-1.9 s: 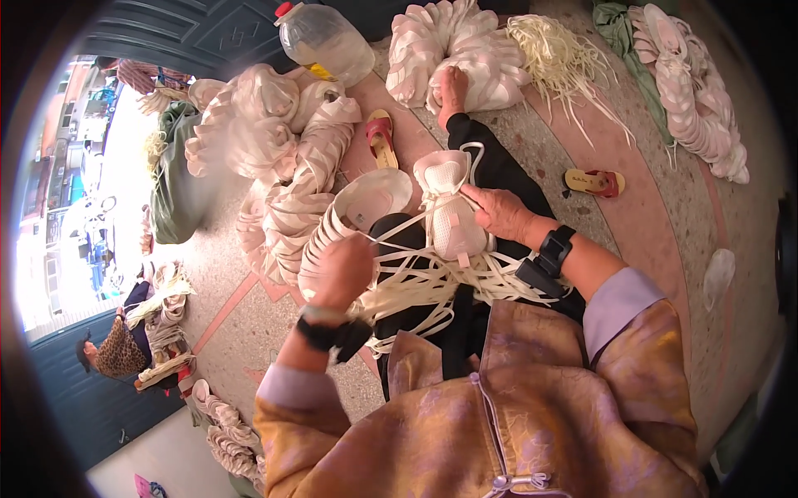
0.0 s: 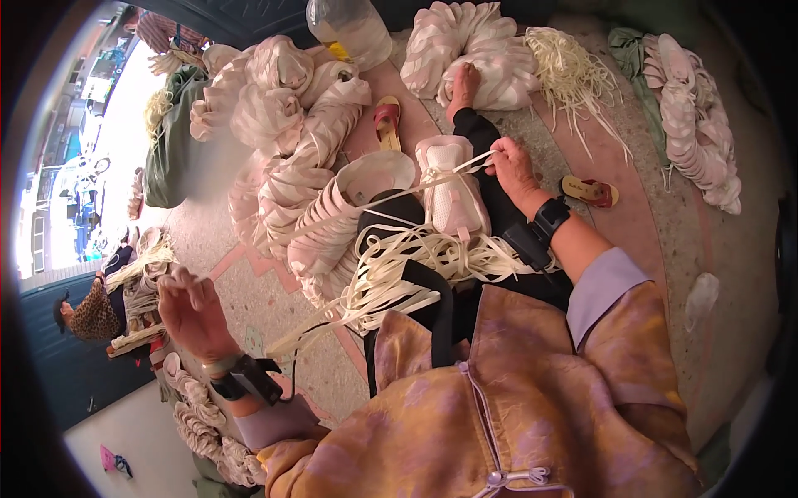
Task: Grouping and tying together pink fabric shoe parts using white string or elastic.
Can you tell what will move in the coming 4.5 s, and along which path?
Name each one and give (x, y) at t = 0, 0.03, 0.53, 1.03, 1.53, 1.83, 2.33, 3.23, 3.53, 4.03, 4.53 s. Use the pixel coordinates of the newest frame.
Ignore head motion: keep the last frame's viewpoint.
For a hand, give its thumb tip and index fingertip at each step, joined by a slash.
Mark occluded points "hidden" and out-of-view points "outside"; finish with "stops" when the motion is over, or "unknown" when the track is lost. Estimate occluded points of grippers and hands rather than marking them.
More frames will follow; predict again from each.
white shoelace: (424, 186) (425, 186) (391, 217) (388, 225) (388, 221) (395, 220) (409, 213) (443, 176) (444, 178) (433, 182) (431, 188)
left hand: (161, 290)/(171, 283) (163, 293)/(173, 289) (182, 354)/(191, 354) (190, 373)/(199, 373) (183, 361)/(191, 362) (179, 339)/(187, 342) (331, 191)/(344, 203) (434, 194)/(433, 172) (435, 199)/(433, 176) (426, 190)/(425, 172) (419, 190)/(424, 180)
right hand: (494, 151)/(489, 150) (494, 152)/(489, 150) (463, 163)/(461, 162) (453, 176)/(454, 170) (454, 188)/(456, 173) (469, 191)/(468, 175) (474, 192)/(472, 174) (444, 183)/(455, 164) (443, 188)/(458, 167) (436, 185)/(451, 161) (440, 186)/(445, 162)

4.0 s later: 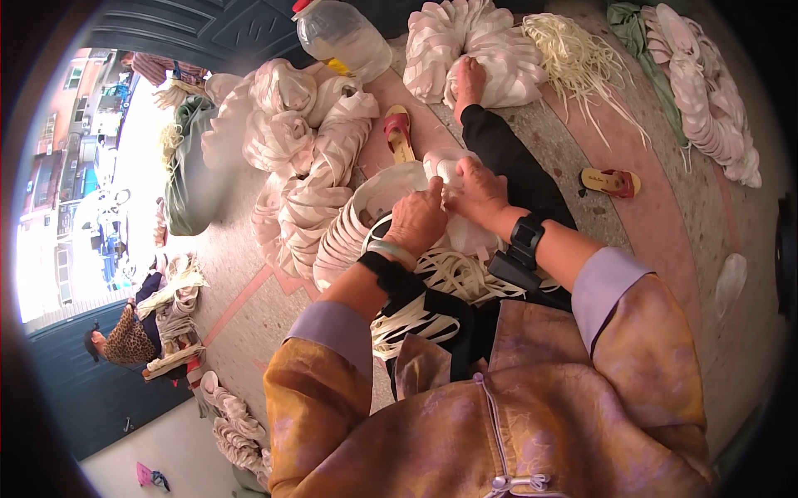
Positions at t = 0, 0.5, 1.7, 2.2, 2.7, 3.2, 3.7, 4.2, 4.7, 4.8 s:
white shoelace: (445, 197) (444, 203) (518, 206) (459, 207) (489, 208) (540, 220) (545, 238) (539, 219) (545, 209) (544, 221)
left hand: (438, 206)/(436, 188) (432, 207)/(436, 195) (432, 209)/(427, 208) (442, 216)/(452, 208) (504, 227)/(520, 223) (560, 257)/(562, 257) (513, 240)/(514, 245) (538, 240)/(535, 238) (556, 214)/(559, 224) (550, 218)/(560, 229)
right hand: (449, 199)/(462, 173) (453, 199)/(455, 174) (668, 245)/(675, 251) (486, 216)/(505, 212) (499, 205)/(488, 201) (541, 196)/(530, 211) (632, 203)/(637, 221) (634, 170)/(632, 194) (569, 209)/(555, 215) (566, 205)/(547, 207)

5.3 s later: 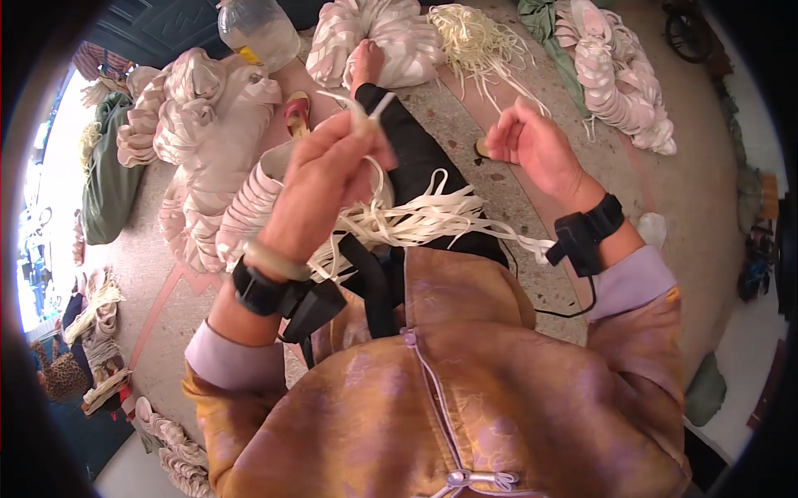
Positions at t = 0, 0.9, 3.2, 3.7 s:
white shoelace: (372, 162) (348, 157) (253, 210) (235, 221)
bundle of white shoelaces: (405, 222) (405, 222) (405, 222) (321, 249)
left hand: (379, 135)/(396, 151) (364, 199)/(355, 201) (138, 223)/(149, 231) (143, 237)/(154, 244)
right hand: (518, 100)/(504, 129) (533, 97)/(530, 115) (399, 249)/(370, 212) (392, 225)/(381, 217)

